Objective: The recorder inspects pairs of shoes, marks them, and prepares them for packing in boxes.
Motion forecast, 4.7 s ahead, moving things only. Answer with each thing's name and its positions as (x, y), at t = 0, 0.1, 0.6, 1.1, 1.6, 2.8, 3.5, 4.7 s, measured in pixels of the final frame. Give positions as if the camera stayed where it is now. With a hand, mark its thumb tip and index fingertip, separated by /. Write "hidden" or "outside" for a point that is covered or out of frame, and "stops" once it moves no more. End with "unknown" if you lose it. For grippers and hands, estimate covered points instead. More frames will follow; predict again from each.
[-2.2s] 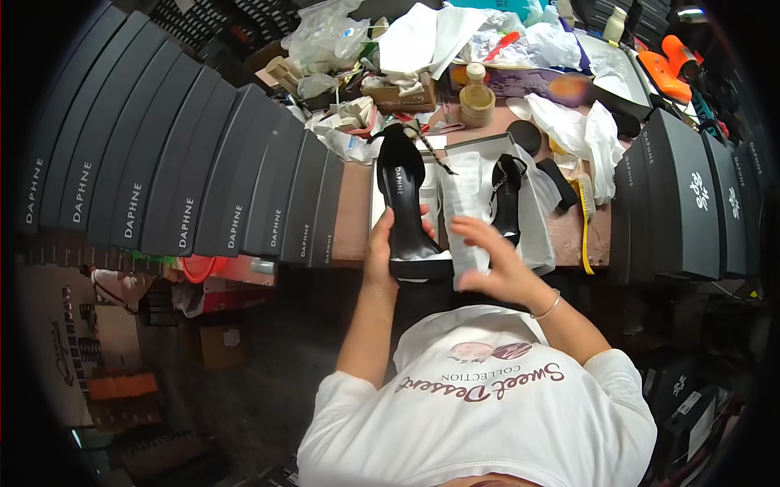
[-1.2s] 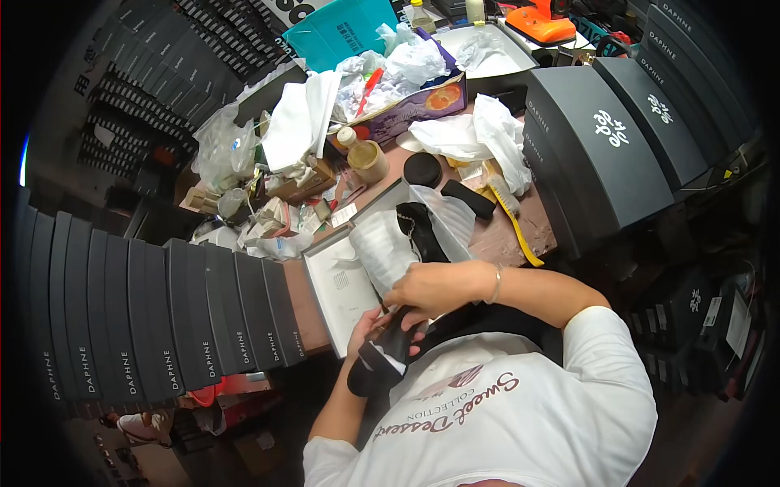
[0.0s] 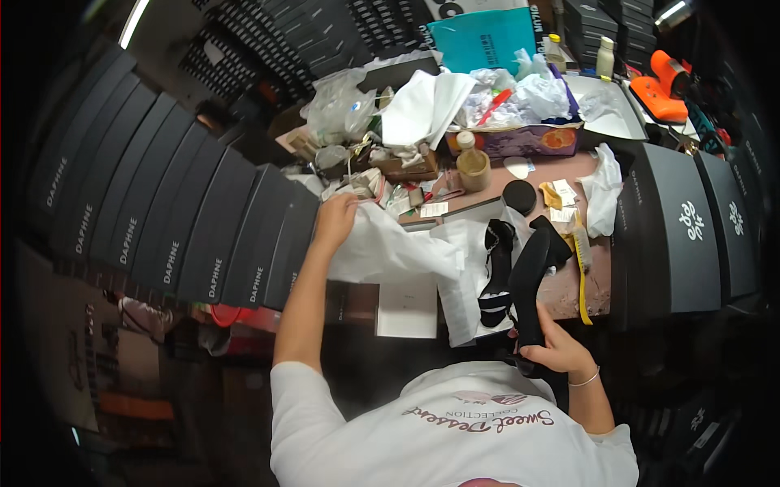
black high-heeled shoe: (529, 286) (518, 302) (518, 304) (429, 341) (448, 330) hidden hidden hidden
white shoe dust bag: (384, 247) (396, 249) (399, 243) (390, 275) (401, 283) (416, 262) (400, 271) (377, 252)
white shoe dust bag: hidden hidden hidden hidden hidden hidden (419, 247) (433, 276)
left hand: (356, 207)/(352, 193) (360, 204)/(350, 186) (441, 243)/(424, 237) (384, 299)/(379, 290) (373, 312)/(366, 298) (410, 318)/(409, 304) (378, 302)/(381, 298) (386, 278)/(396, 272)
right hand: (524, 354)/(523, 298) (510, 358)/(514, 304) (504, 364)/(512, 305) (457, 353)/(433, 334) (466, 318)/(434, 324) (422, 299)/(412, 292) (412, 333)/(405, 324) (433, 291)/(428, 225)

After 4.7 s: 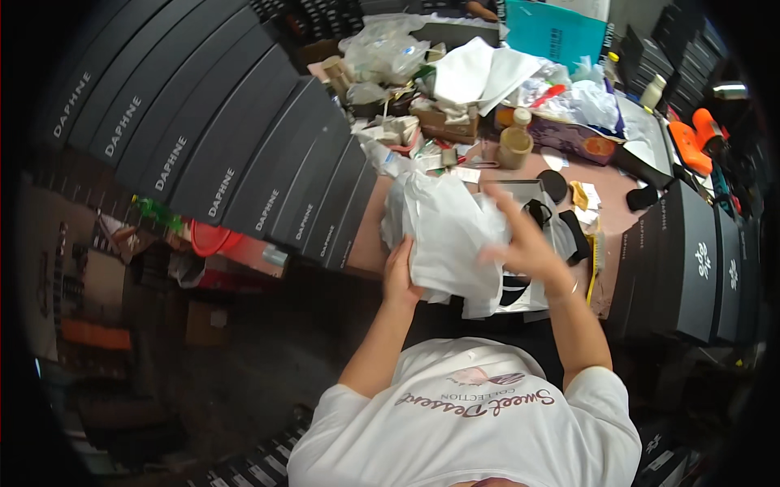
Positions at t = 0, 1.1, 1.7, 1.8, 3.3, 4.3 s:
black high-heeled shoe: (526, 237) (518, 267) (585, 211) (585, 222) hidden hidden
white shoe dust bag: (451, 241) (402, 267) (446, 227) (457, 221) (524, 235) (475, 244)
left hand: (409, 232)/(419, 228) (351, 261)/(353, 247) (386, 205)/(390, 189) (407, 197)/(410, 184) (499, 280)/(511, 259) (373, 222)/(424, 217)
right hand: (477, 255)/(485, 185) (509, 239)/(502, 224) (590, 257)/(595, 250) (591, 271)/(590, 254) (521, 240)/(508, 226) (496, 221)/(494, 206)

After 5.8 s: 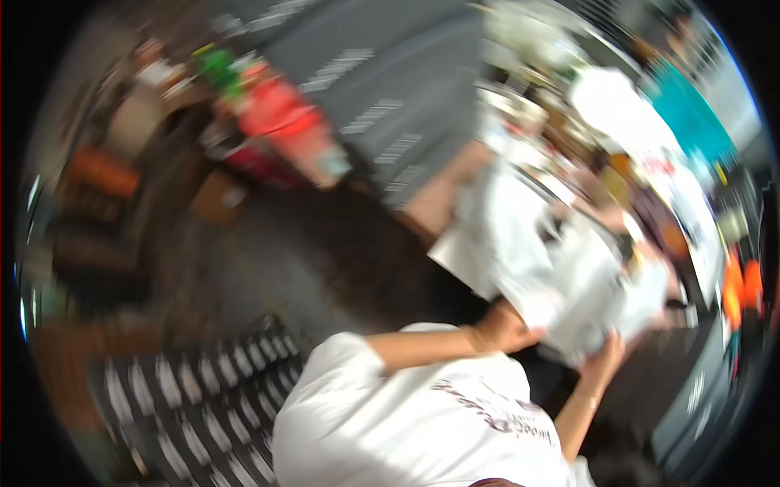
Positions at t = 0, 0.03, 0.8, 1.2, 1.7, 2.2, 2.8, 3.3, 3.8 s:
white shoe dust bag: (506, 231) (506, 231) (506, 231) (506, 231) (506, 231) (491, 228) (575, 269) (567, 257) (559, 264)
white shoe dust bag: (585, 292) (584, 294) (577, 301) (593, 274) (593, 274) (593, 274) hidden hidden hidden
translucent white packing sheet: hidden hidden (568, 255) (573, 289) (609, 305) (615, 310) stops
dark gray shoebox base: (583, 290) (583, 290) (583, 290) (583, 290) (583, 290) (583, 290) (580, 299) (556, 276) (546, 274)
left hand: (537, 326)/(544, 309) (536, 319)/(541, 305) (522, 285)/(523, 291) (529, 289)/(533, 270) (575, 305)/(578, 294) (443, 234)/(462, 239) (530, 254)/(552, 205) (568, 274)/(554, 249) (570, 280)/(563, 251)
right hand: (609, 329)/(607, 321) (610, 333)/(610, 324) (542, 309)/(552, 303) (591, 321)/(599, 310) (654, 302)/(671, 295) (507, 224)/(503, 211) (557, 355)/(594, 310) (541, 310)/(577, 289) (572, 346)/(575, 336)

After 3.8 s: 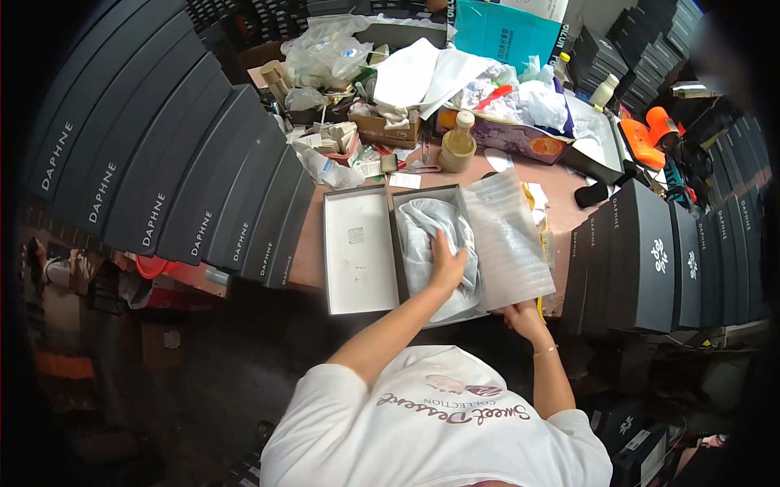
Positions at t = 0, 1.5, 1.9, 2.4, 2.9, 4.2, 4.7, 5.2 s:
dark gray shoebox base: (441, 256) (420, 263) (428, 261) (654, 226) (700, 274) hidden hidden hidden
dark gray shoebox lid: (361, 250) (424, 249) (433, 252) (664, 223) (715, 268) hidden hidden hidden
left hand: (460, 249)/(441, 228) (392, 264)/(394, 265) (408, 275)/(411, 272) (569, 357)/(593, 272) (430, 324)/(433, 304) (399, 285)/(407, 278) (393, 282)/(402, 278) (331, 232)/(326, 212)
right hand: (506, 299)/(504, 288) (454, 243)/(454, 244) (467, 294)/(471, 276) (661, 347)/(659, 321) (681, 323)/(687, 319) unknown

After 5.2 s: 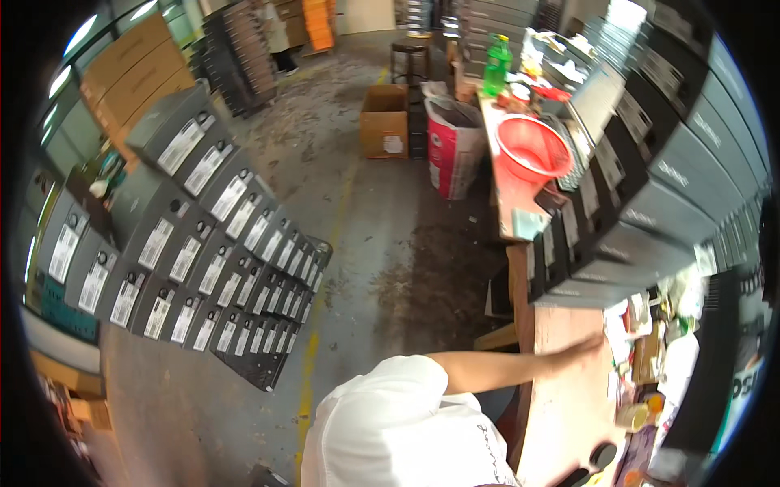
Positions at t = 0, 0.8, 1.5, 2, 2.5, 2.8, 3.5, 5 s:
dark gray shoebox base: hidden (540, 395) (542, 392) (542, 391) (540, 392) (539, 392) (569, 404) (566, 407)
dark gray shoebox lid: (707, 365) (554, 397) (555, 397) (553, 397) (553, 397) (552, 398) (570, 408) (560, 349)
left hand: (601, 351)/(601, 334) (536, 372)/(536, 369) (357, 58)/(317, 49) (359, 72)/(324, 59) (434, 119)/(425, 97) (521, 377)/(522, 359) (536, 400)/(536, 401) (548, 271)/(552, 255)
right hand: (661, 453)/(675, 454) (543, 429)/(549, 429) (543, 428)/(550, 429) (542, 429)/(550, 430) (543, 427)/(550, 428) (541, 429)/(548, 428) (560, 450)/(555, 448) (508, 437)/(514, 429)

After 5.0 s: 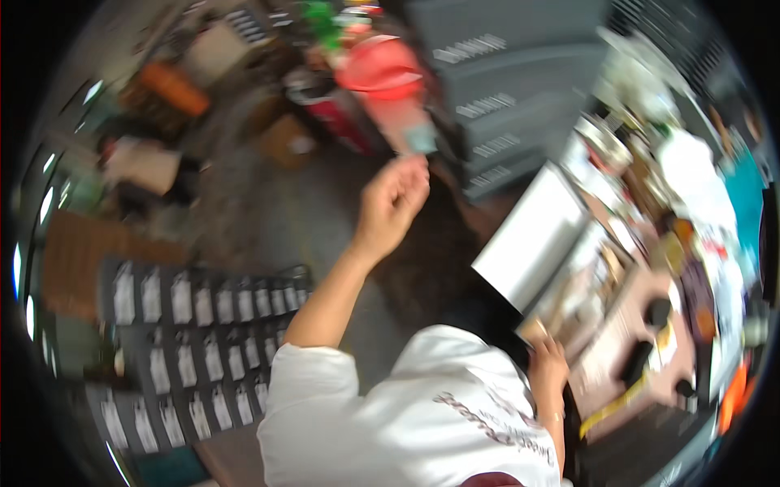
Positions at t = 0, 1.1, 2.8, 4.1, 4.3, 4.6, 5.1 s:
dark gray shoebox base: (575, 296) (589, 305) stops
pink pointed-toe shoe: (573, 286) (573, 286) (537, 309) (509, 309) (513, 304) (530, 315) (526, 321)
white toe insert: hidden (602, 317) (595, 293) (596, 279) (598, 284) (538, 313) (543, 318)
crumpled white paper wad: hidden (615, 278) (511, 355) hidden hidden (600, 317) (600, 317)
left hand: (423, 186)/(423, 165) (550, 328)/(569, 306) (524, 342)/(535, 314) (513, 330)/(517, 319) (518, 326)/(523, 310) (519, 353)/(533, 313) (508, 360)/(536, 325)
right hand: (533, 354)/(534, 343) (611, 319)/(618, 312) (597, 311)/(603, 304) (598, 295)/(606, 288) (598, 308)/(600, 297) (543, 327)/(553, 311) (541, 351)/(549, 330)

